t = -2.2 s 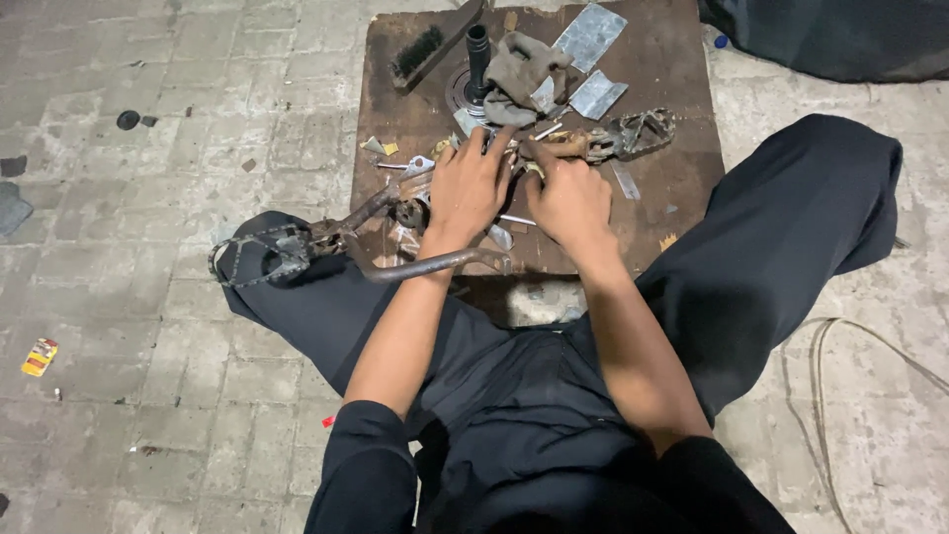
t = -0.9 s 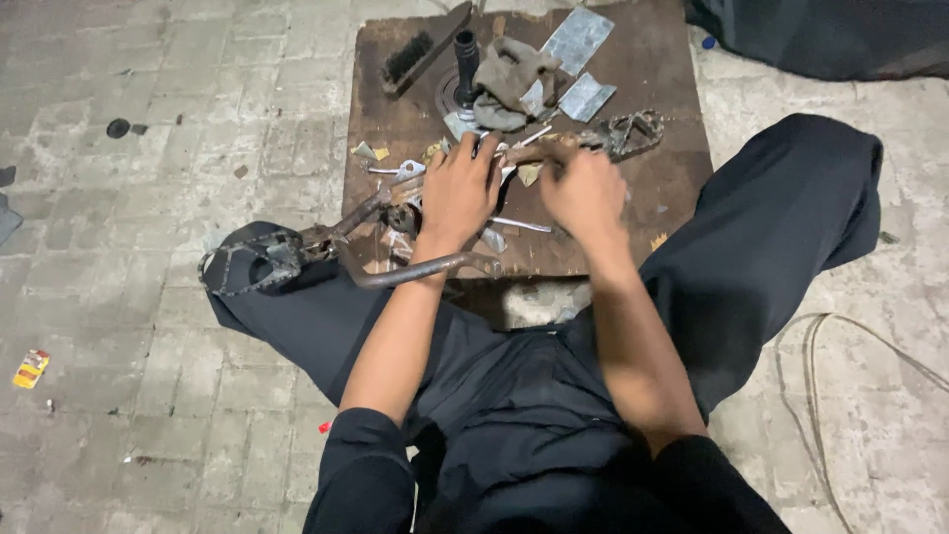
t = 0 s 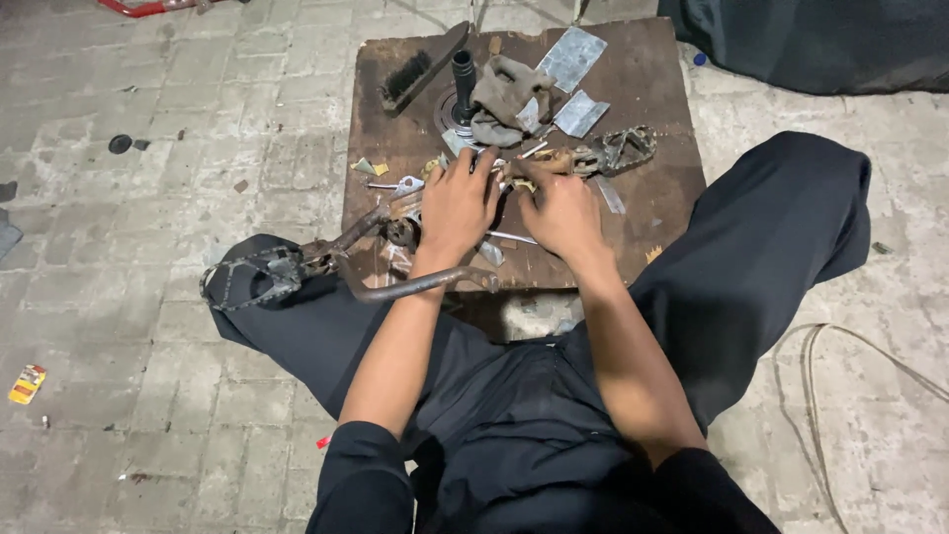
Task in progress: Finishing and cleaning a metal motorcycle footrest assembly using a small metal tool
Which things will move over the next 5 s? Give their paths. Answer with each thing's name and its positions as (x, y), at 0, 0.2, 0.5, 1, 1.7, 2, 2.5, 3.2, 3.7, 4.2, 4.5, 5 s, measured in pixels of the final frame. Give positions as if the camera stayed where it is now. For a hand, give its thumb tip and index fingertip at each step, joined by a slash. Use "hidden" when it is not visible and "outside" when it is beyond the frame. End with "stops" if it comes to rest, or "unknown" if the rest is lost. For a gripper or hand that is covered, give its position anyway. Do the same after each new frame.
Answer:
right hand: (524, 197)/(519, 173) (523, 195)/(518, 165) (531, 191)/(529, 171) (535, 191)/(532, 168) (528, 185)/(531, 151) (540, 107)/(559, 37) (518, 179)/(535, 179) (523, 201)/(525, 179) (526, 197)/(539, 192) (522, 199)/(526, 180) (521, 199)/(526, 180) (520, 194)/(536, 195)

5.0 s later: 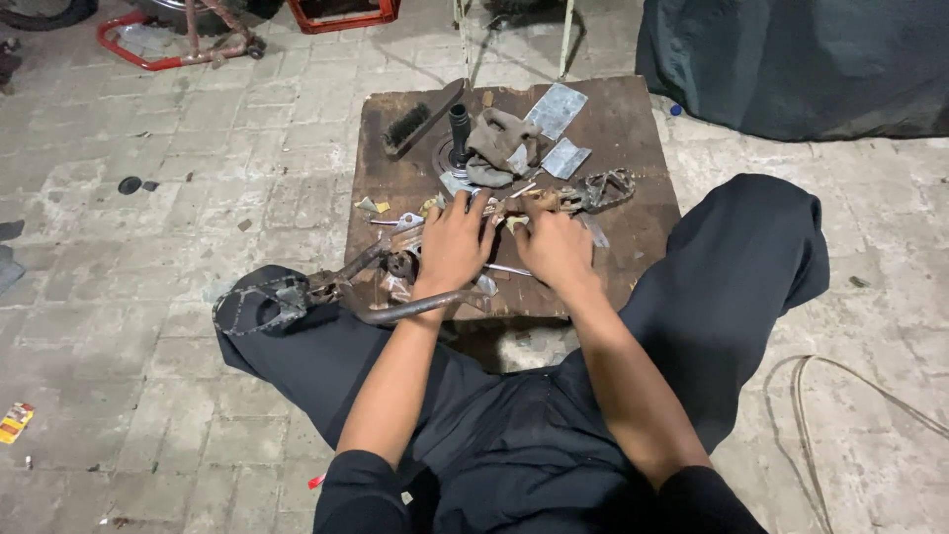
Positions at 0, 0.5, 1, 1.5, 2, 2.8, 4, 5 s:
right hand: (512, 229)/(527, 230) (523, 229)/(525, 214) (509, 238)/(510, 221) (530, 226)/(537, 214) (517, 231)/(517, 205) (522, 232)/(520, 211) (518, 232)/(520, 211) (525, 228)/(527, 207)

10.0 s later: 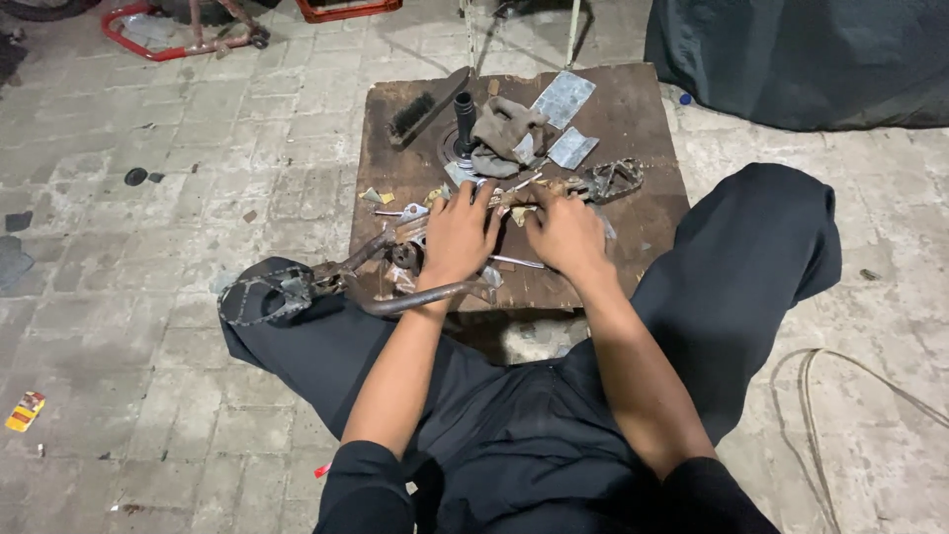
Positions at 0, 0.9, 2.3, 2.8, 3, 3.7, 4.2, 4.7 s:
right hand: (531, 219)/(532, 194) (529, 222)/(526, 199) (521, 221)/(533, 211) (514, 227)/(520, 213) (512, 222)/(528, 220) (515, 222)/(529, 220) (524, 222)/(536, 208) (525, 218)/(522, 212)

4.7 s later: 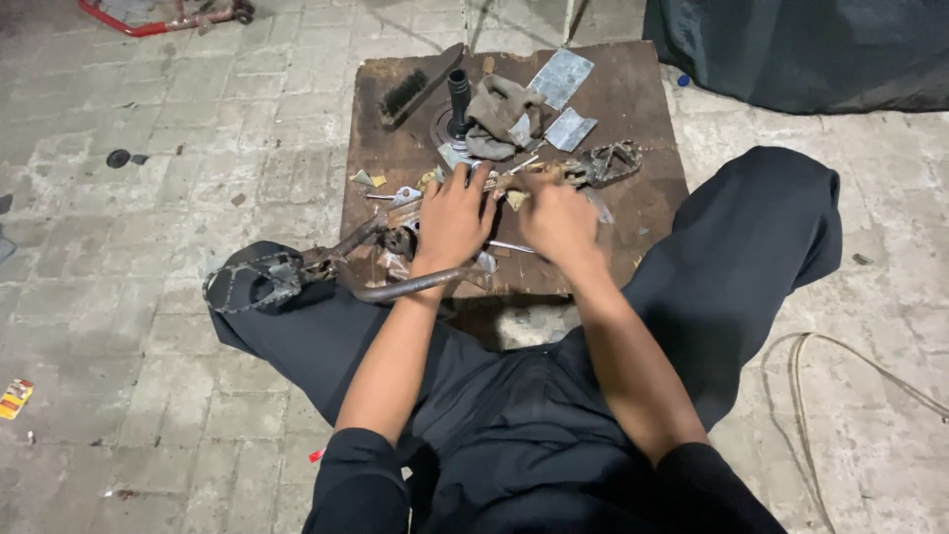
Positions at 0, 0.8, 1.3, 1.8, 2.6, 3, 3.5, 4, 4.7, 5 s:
right hand: (522, 202)/(520, 196) (520, 207)/(517, 189) (516, 204)/(517, 173) (540, 198)/(543, 176) (499, 185)/(512, 185) (497, 186)/(509, 187) (501, 187)/(511, 183) (499, 184)/(517, 196) (505, 179)/(519, 169) (504, 178)/(519, 166)

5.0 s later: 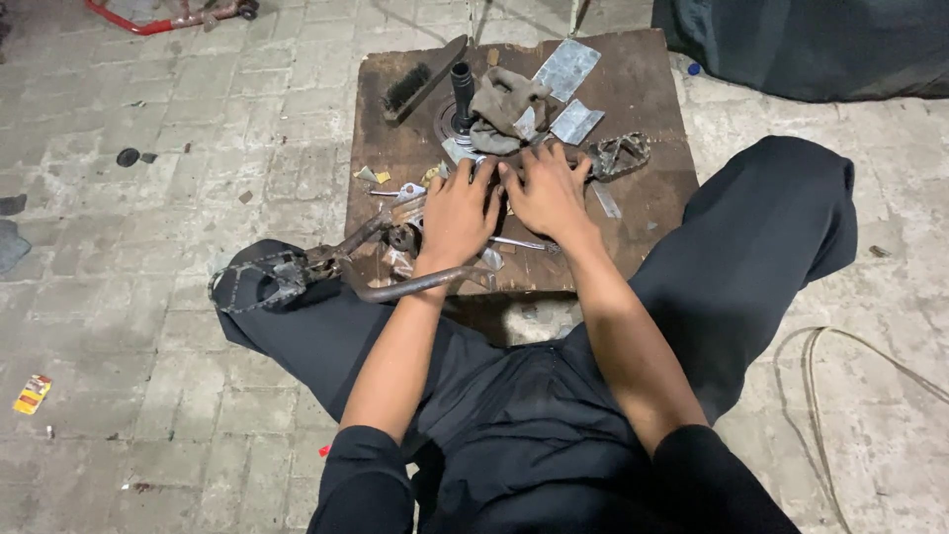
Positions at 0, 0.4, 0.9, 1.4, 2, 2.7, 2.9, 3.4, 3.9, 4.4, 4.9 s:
right hand: (509, 170)/(523, 158) (507, 172)/(524, 172) (505, 175)/(520, 169) (520, 195)/(525, 161) (535, 211)/(526, 202) (535, 206)/(535, 200) (545, 177)/(553, 171) (540, 175)/(552, 159) (530, 188)/(542, 183) (522, 200)/(528, 179) (525, 206)/(528, 171)

